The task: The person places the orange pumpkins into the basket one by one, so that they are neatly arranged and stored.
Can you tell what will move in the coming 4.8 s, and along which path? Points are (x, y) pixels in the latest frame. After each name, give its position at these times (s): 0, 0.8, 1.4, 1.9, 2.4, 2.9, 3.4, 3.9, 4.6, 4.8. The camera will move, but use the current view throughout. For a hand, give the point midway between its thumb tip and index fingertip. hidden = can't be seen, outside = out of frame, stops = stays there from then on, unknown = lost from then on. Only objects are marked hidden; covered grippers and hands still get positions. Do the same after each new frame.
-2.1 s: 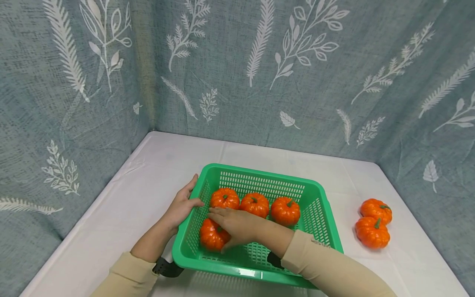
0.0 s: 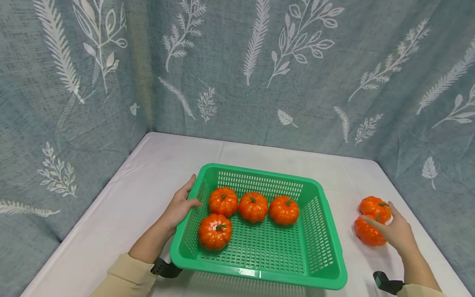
orange pumpkin: (370, 231) (370, 229) (372, 231) (369, 228) (365, 207) (340, 189) (299, 191) (270, 203) (251, 228) (250, 232)
right hand: (364, 206) (360, 216) (360, 223) (357, 221) (350, 202) (325, 183) (284, 188) (257, 200) (239, 226) (237, 230)

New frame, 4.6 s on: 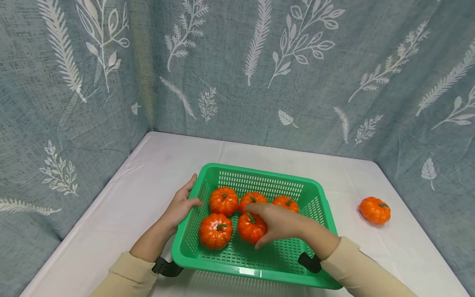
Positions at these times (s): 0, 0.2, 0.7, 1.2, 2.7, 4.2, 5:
orange pumpkin: (252, 227) (251, 231) (248, 236) stops
right hand: (240, 225) (238, 230) (236, 235) (236, 235) (341, 174) (364, 207) (361, 204)

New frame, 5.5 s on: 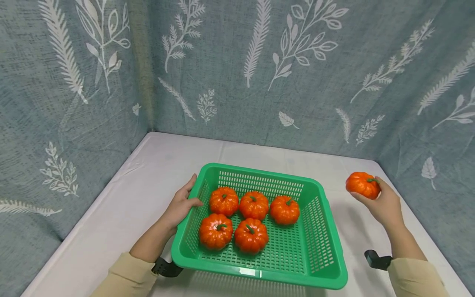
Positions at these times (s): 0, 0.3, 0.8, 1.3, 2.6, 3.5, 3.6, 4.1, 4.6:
orange pumpkin: (363, 186) (345, 178) (324, 185) (304, 204) (283, 235) (280, 243) stops
right hand: (352, 182) (335, 176) (313, 183) (293, 201) (271, 233) (267, 238) (268, 238) stops

